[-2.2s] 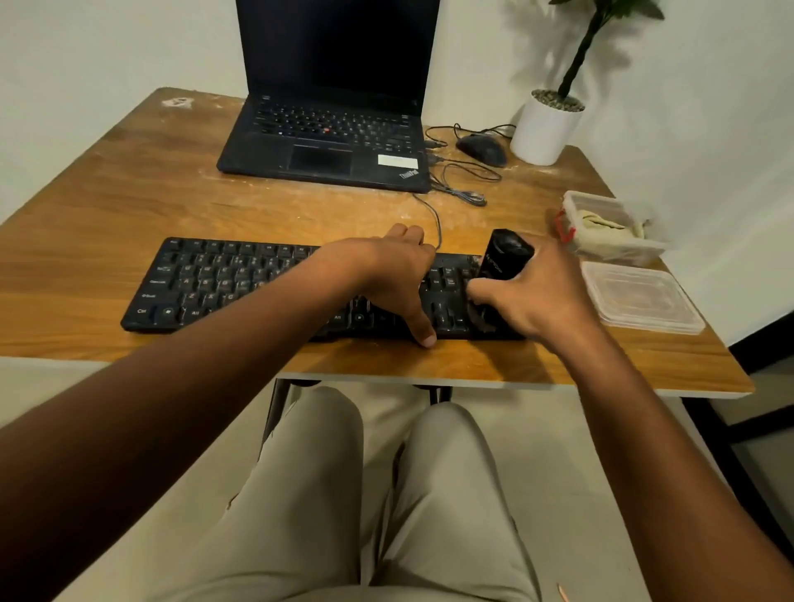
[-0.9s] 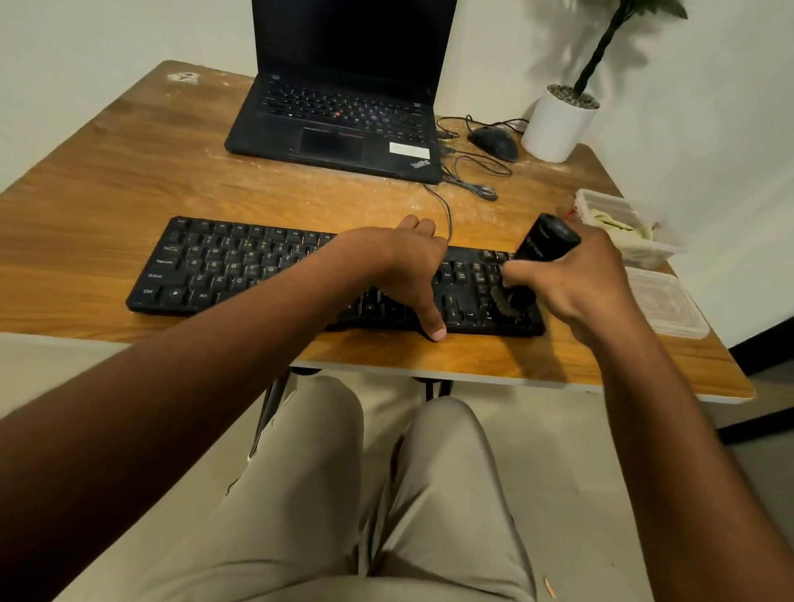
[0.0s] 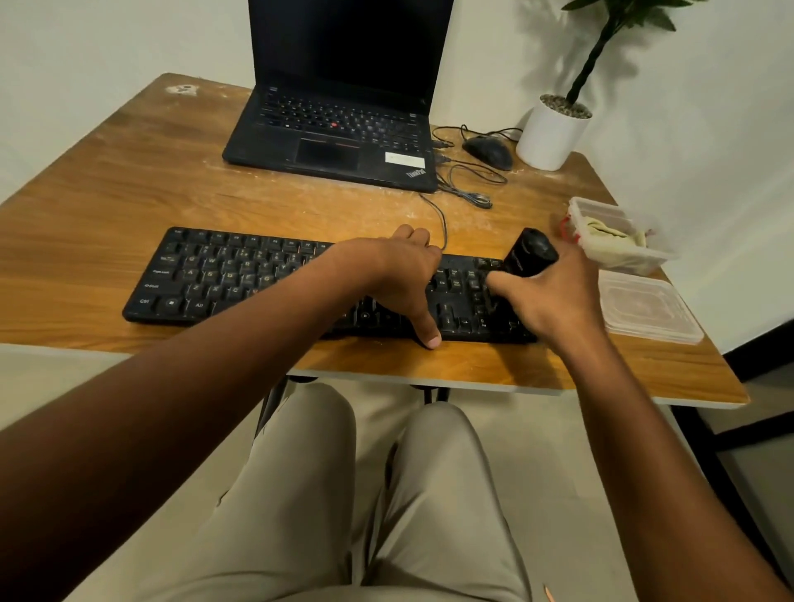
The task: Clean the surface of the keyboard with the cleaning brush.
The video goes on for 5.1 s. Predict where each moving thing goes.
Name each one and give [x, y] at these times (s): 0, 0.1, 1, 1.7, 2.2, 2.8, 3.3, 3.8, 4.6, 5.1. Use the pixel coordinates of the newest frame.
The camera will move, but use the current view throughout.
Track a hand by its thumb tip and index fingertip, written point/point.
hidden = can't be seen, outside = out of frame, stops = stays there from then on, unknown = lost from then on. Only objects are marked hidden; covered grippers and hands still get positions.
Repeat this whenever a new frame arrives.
black cleaning brush: [519, 266] [529, 288] [532, 232] [537, 240] [547, 224] [509, 219] [529, 213] [521, 215] [538, 231] [545, 232]
right hand: [489, 276]/[511, 271] [498, 303]/[517, 292] [505, 238]/[524, 235] [506, 245]/[529, 238] [514, 234]/[534, 225] [478, 233]/[497, 218] [496, 224]/[519, 216] [489, 225]/[509, 215] [507, 234]/[531, 231] [514, 235]/[535, 227]

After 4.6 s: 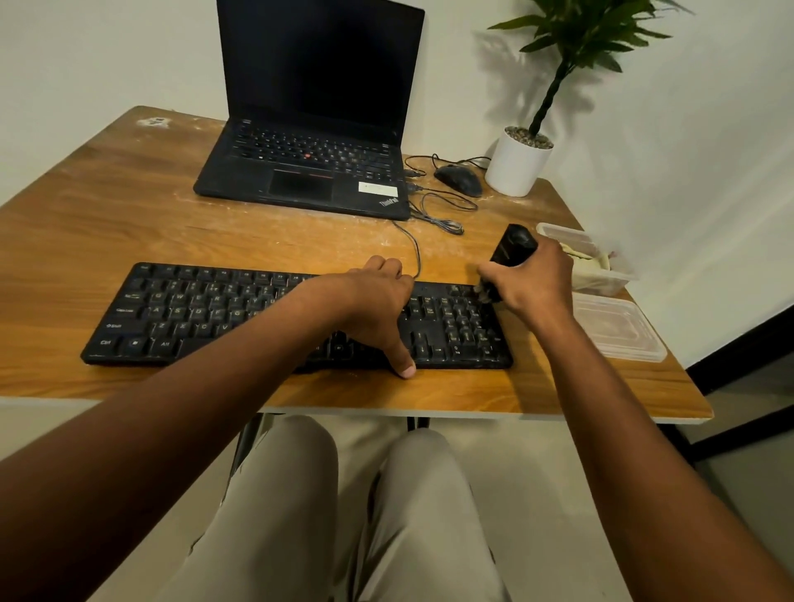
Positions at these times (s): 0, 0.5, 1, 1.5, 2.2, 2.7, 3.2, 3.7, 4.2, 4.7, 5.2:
black cleaning brush: [506, 258] [513, 259] [481, 302] [476, 271] [477, 301] [494, 269] [504, 256] [508, 256] [513, 270] [490, 305] [481, 311]
right hand: [477, 262]/[500, 259] [484, 263]/[504, 255] [467, 327]/[461, 299] [447, 282]/[465, 274] [449, 319]/[465, 308] [463, 287]/[484, 274] [477, 260]/[498, 259] [479, 260]/[500, 255] [485, 279]/[504, 268] [463, 322]/[483, 307] [449, 325]/[467, 315]

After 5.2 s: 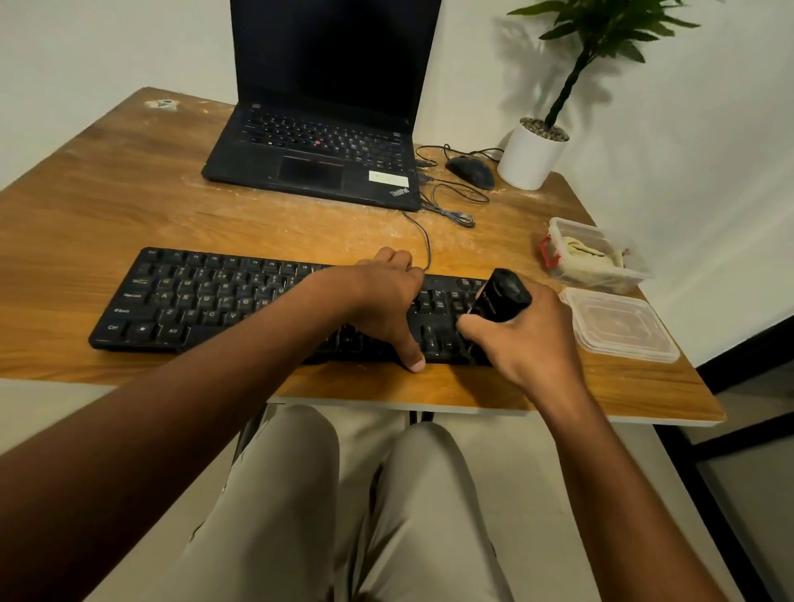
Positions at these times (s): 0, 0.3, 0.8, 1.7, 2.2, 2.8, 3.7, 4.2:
black cleaning brush: [494, 305] [517, 243] [534, 280] [521, 252] [512, 249] [499, 250] [485, 242] [499, 249]
left hand: [417, 365]/[419, 276] [416, 366]/[419, 274] [417, 366]/[419, 275] [415, 367]/[420, 275] [416, 367]/[420, 274] [416, 366]/[422, 274] [396, 370]/[380, 282] [398, 369]/[382, 276]
right hand: [461, 319]/[480, 309] [486, 247]/[506, 242] [503, 290]/[519, 274] [492, 255]/[512, 250] [483, 256]/[502, 248] [468, 260]/[490, 252] [456, 248]/[478, 236] [466, 266]/[488, 253]

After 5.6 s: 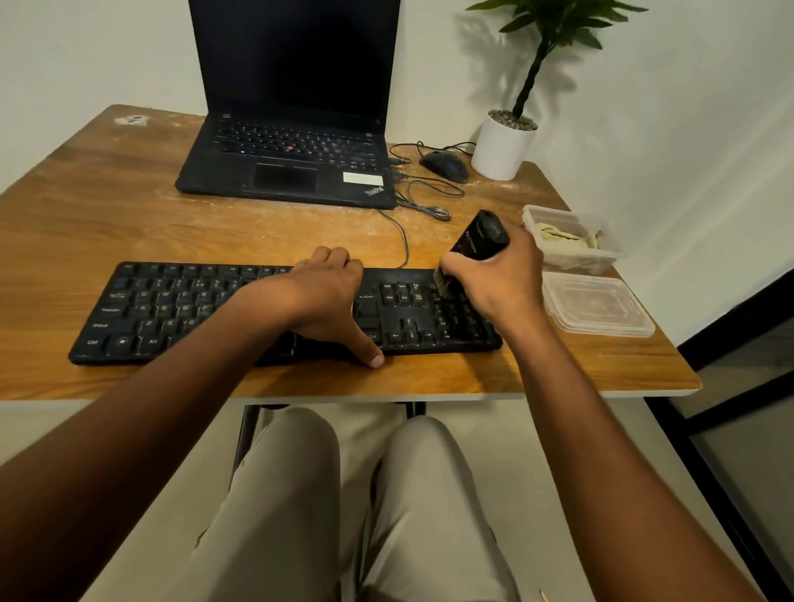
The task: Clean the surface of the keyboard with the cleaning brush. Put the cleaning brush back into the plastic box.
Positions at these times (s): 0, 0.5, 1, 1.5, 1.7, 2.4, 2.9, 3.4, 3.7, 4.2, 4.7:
black cleaning brush: [473, 246] [511, 248] [521, 262] [518, 298] [533, 301] [570, 290] [597, 288] [631, 268] [602, 287] [597, 299] [600, 299]
left hand: [378, 364]/[361, 272] [380, 365]/[361, 275] [380, 365]/[362, 275] [381, 364]/[362, 272] [380, 364]/[362, 269] [381, 361]/[363, 265] [382, 363]/[364, 267] [392, 363]/[364, 267] [383, 364]/[365, 262] [392, 365]/[366, 264] [397, 359]/[364, 257]
right hand: [445, 260]/[464, 250] [481, 261]/[498, 248] [490, 276]/[506, 255] [491, 312]/[502, 294] [503, 317]/[522, 289] [555, 290]/[619, 252] [601, 282]/[630, 256] [629, 255]/[665, 246] [598, 279]/[629, 273] [605, 284]/[622, 307] [574, 232]/[586, 214]

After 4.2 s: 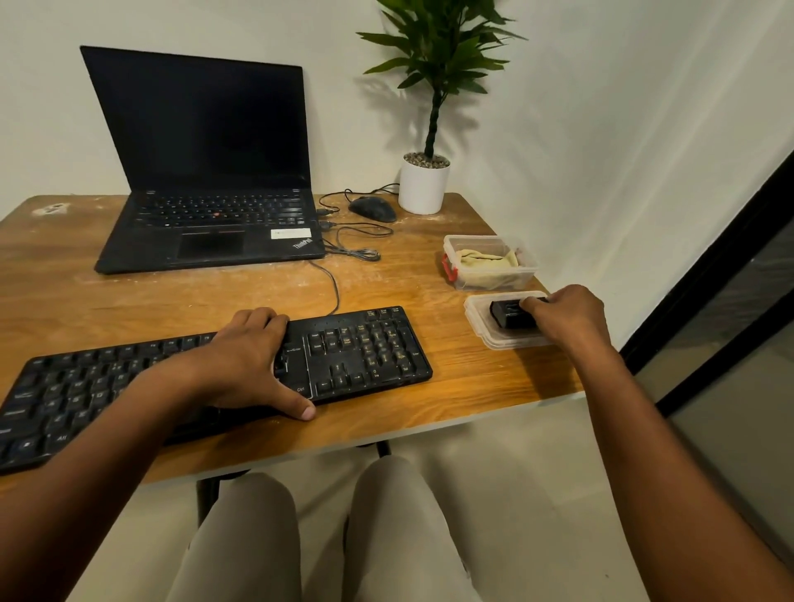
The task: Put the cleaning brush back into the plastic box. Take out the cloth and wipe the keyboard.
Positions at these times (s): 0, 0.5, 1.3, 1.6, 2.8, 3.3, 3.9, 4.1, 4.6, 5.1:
pale yellow cloth: [486, 264] [486, 264] [464, 252] [470, 241] [177, 336] [109, 338] [99, 332] [114, 328] [33, 361] [24, 344]
left hand: [317, 415]/[293, 317] [320, 409]/[291, 310] [319, 410]/[287, 302] [320, 411]/[289, 304] [231, 327]/[251, 296] [158, 322]/[176, 307] [107, 338]/[97, 308] [88, 317]/[113, 301] [77, 322]/[90, 312] [32, 333]/[34, 312]
right hand: [523, 298]/[543, 316] [490, 255]/[499, 236] [467, 264]/[478, 257] [480, 244]/[485, 240] [241, 274]/[231, 243] [242, 297]/[255, 240] [235, 297]/[224, 244] [223, 297]/[206, 244] [124, 307]/[137, 310] [121, 315]/[136, 299]

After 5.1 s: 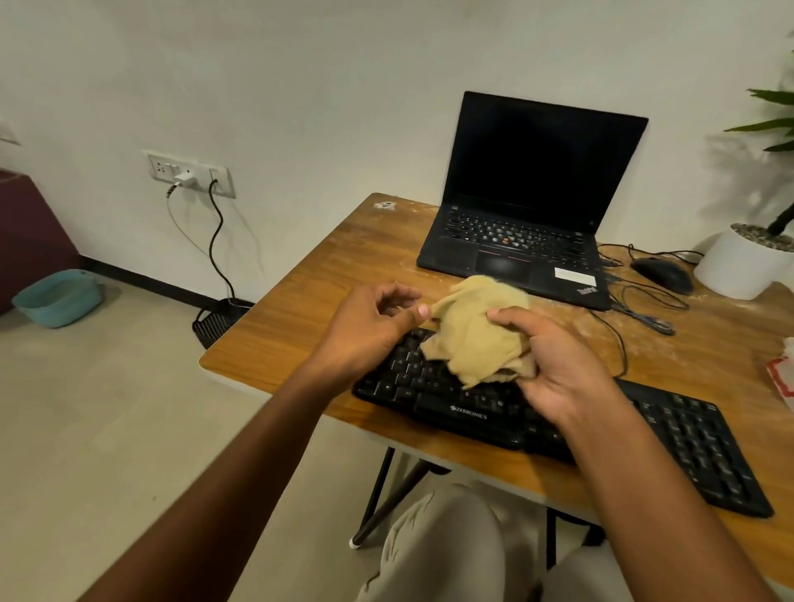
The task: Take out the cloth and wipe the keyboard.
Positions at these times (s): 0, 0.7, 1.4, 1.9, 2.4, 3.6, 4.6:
pale yellow cloth: [479, 330] [414, 358] [409, 340] [408, 341] [412, 356] [415, 380] [443, 356]
left hand: [429, 310]/[425, 292] [386, 417]/[388, 296] [384, 411]/[370, 285] [381, 418]/[385, 297] [375, 416]/[380, 293] [377, 415]/[383, 297] [377, 409]/[383, 294]
right hand: [483, 317]/[486, 305] [397, 390]/[381, 345] [390, 360]/[380, 317] [425, 332]/[403, 309] [398, 380]/[367, 337] [405, 415]/[369, 374] [424, 392]/[413, 336]

